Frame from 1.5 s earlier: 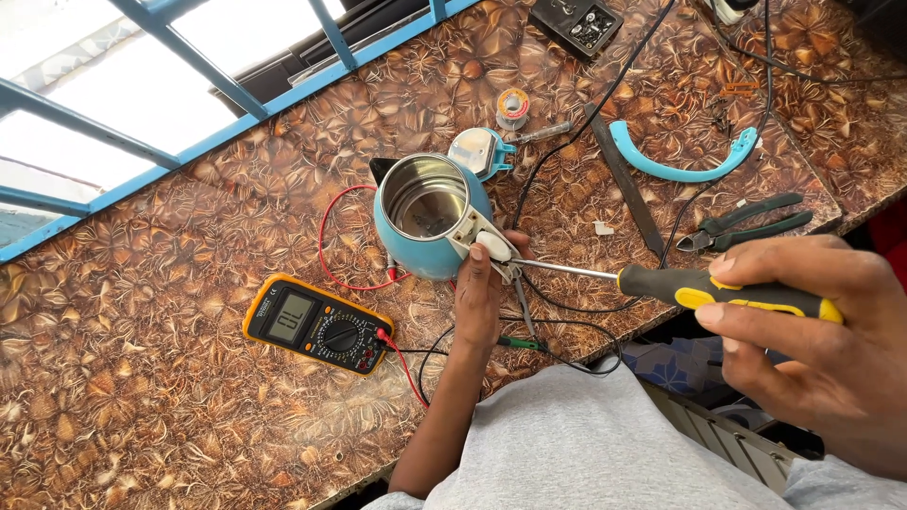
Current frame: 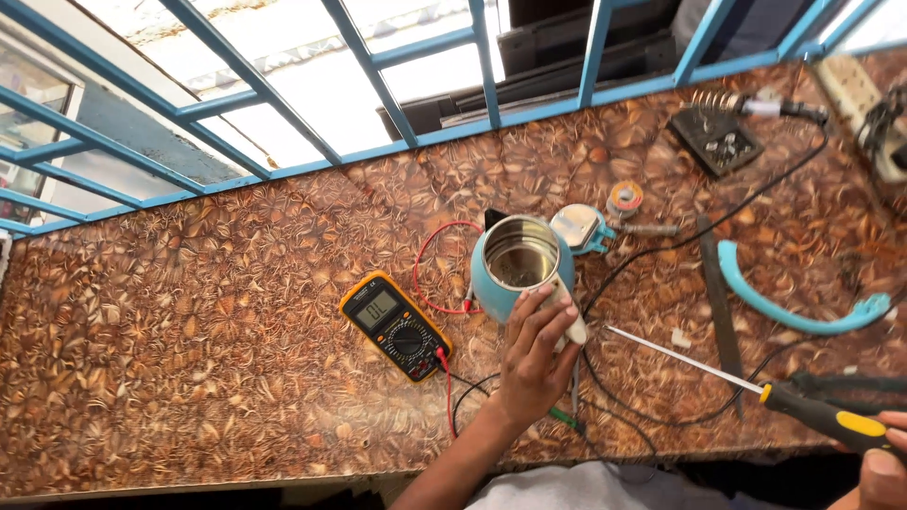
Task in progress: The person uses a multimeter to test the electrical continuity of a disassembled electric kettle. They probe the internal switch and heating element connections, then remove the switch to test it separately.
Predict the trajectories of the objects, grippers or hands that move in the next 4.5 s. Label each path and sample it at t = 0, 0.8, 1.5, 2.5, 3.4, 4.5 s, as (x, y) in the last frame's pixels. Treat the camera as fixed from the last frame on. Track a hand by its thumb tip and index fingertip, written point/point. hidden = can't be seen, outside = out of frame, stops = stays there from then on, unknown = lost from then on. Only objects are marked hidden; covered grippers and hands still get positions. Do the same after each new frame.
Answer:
black and yellow screwdriver: (772, 397) (689, 335) (647, 326) (635, 334) stops
blue electric kettle: (522, 269) (512, 252) (504, 248) stops
white oval switch cap: (574, 329) (488, 311) (496, 340) (529, 355) (475, 360) (484, 363)
left hand: (577, 335)/(576, 313) (494, 320)/(486, 292) (513, 352)/(488, 321) (534, 372)/(529, 338) (489, 372)/(479, 374) (495, 377)/(494, 368)
right hand: (885, 461)/(893, 426) (749, 336)/(762, 334) (679, 350)/(682, 333) (580, 369)/(574, 361) (491, 378)/(493, 369) (500, 383)/(504, 367)

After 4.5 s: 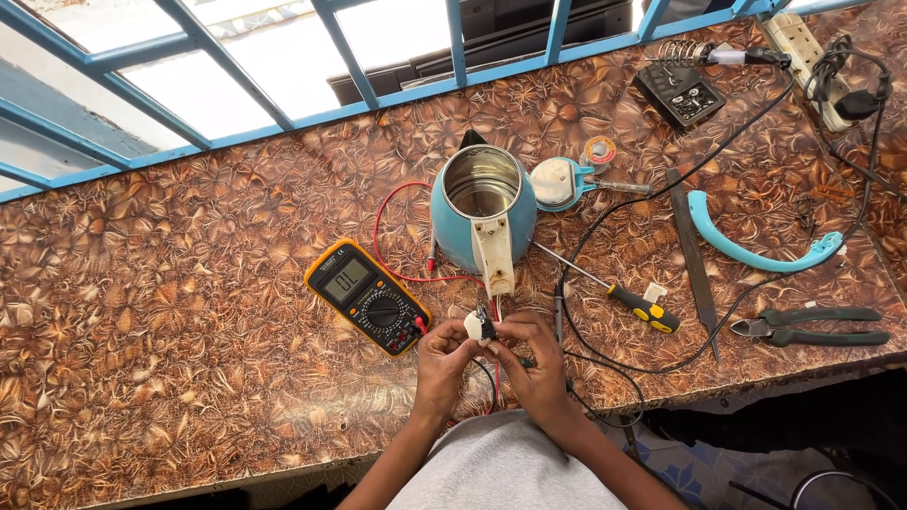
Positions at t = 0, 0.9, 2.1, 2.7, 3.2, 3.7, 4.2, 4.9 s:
white oval switch cap: (473, 326) (481, 325) (580, 347) (592, 334) (582, 323) (551, 318) stops
black kettle switch with wires: (486, 326) (493, 323) (588, 338) (602, 327) (595, 320) (563, 318) stops
left hand: (485, 339)/(483, 330) (491, 336)/(487, 329) (511, 352)/(509, 349) (598, 261)/(596, 260) (581, 284)/(601, 290) (557, 320)/(563, 302) (560, 326)/(561, 302) (542, 324)/(560, 312)
right hand: (492, 344)/(496, 326) (499, 339)/(495, 317) (589, 347)/(568, 334) (599, 347)/(581, 322) (588, 343)/(585, 318) (564, 336)/(561, 315) (571, 332)/(561, 314) (564, 326)/(556, 298)

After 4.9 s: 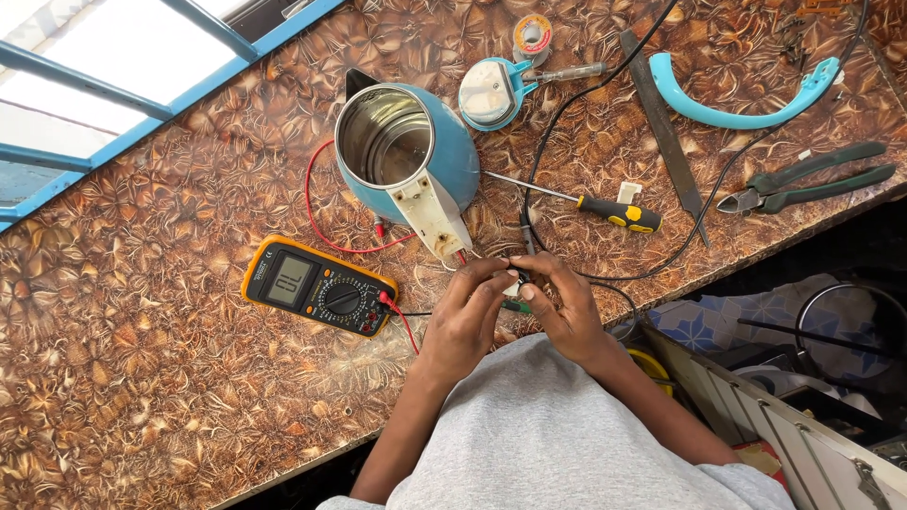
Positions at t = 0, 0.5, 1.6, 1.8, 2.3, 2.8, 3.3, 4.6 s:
white oval switch cap: (510, 286) (505, 279) (502, 272) (504, 274) (498, 270) (497, 269) hidden hidden
black kettle switch with wires: (522, 276) (520, 276) (515, 277) (517, 277) (511, 270) (508, 263) (520, 257) (543, 249)
left hand: (501, 291)/(516, 275) (501, 289)/(512, 267) (501, 286)/(502, 252) (506, 294)/(502, 249) (504, 290)/(499, 249) (499, 293)/(497, 250) (464, 287)/(484, 268) (447, 280)/(445, 271)
right hand: (526, 286)/(511, 255) (529, 278)/(514, 254) (520, 271)/(506, 267) (529, 264)/(508, 268) (520, 267)/(505, 260) (511, 270)/(498, 242) (528, 259)/(505, 237) (535, 271)/(518, 231)

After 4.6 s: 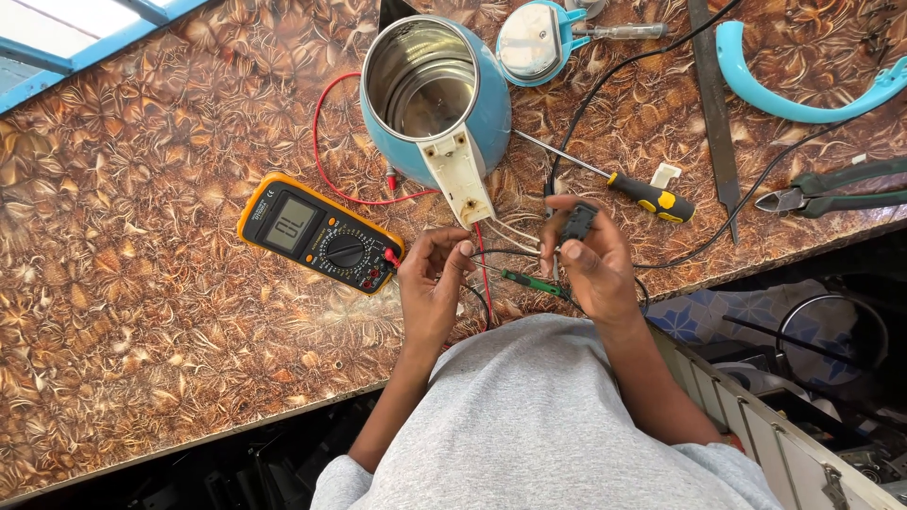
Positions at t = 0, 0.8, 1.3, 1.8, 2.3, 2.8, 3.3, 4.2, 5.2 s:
black kettle switch with wires: (577, 224) (520, 270) (494, 265) (495, 262) (494, 262) (495, 263) (463, 259) (494, 280) (497, 279)
left hand: (467, 245)/(466, 235) (504, 259)/(508, 276) (477, 241)/(488, 273) (485, 240)/(488, 277) (486, 241)/(485, 280) (488, 243)/(486, 281) (447, 237)/(457, 270) (487, 258)/(493, 287) (492, 261)/(500, 278)
right hand: (566, 246)/(551, 201) (535, 267)/(524, 277) (514, 268)/(505, 288) (509, 262)/(514, 290) (508, 264)/(518, 297) (506, 265)/(513, 290) (527, 263)/(522, 254) outside outside

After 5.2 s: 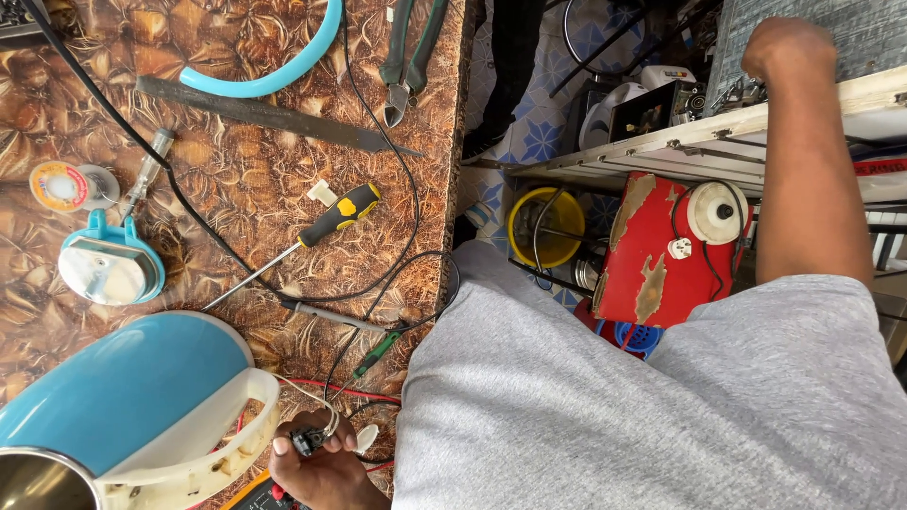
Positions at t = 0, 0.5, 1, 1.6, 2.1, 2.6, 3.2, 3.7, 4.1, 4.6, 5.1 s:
black kettle switch with wires: (308, 441) (303, 444) (322, 422) (307, 446) (288, 454) (298, 457) (294, 461) (300, 457) (304, 455) (297, 454) (297, 450)
small thin metal blade: hidden hidden (551, 94) (299, 447) (274, 469) (286, 473) (280, 476) (279, 479) (287, 469) (282, 470) (273, 469)
left hand: (285, 441)/(310, 436) (281, 444)/(316, 433) (311, 438)/(337, 425) (318, 461)/(306, 429) (274, 482)/(309, 436) (278, 483)/(320, 445) (272, 486)/(316, 450) (282, 482)/(319, 445) (283, 480)/(321, 442) (279, 479)/(319, 444) (285, 476)/(313, 429)
right hand: (765, 64)/(776, 77) (773, 71)/(783, 76) (577, 81)/(548, 80) (303, 436)/(290, 438) (286, 453)/(267, 462) (296, 462)/(278, 471) (290, 466)/(271, 476) (285, 466)/(273, 475) (287, 453)/(281, 466) (292, 461)/(277, 471) (293, 455)/(272, 468)

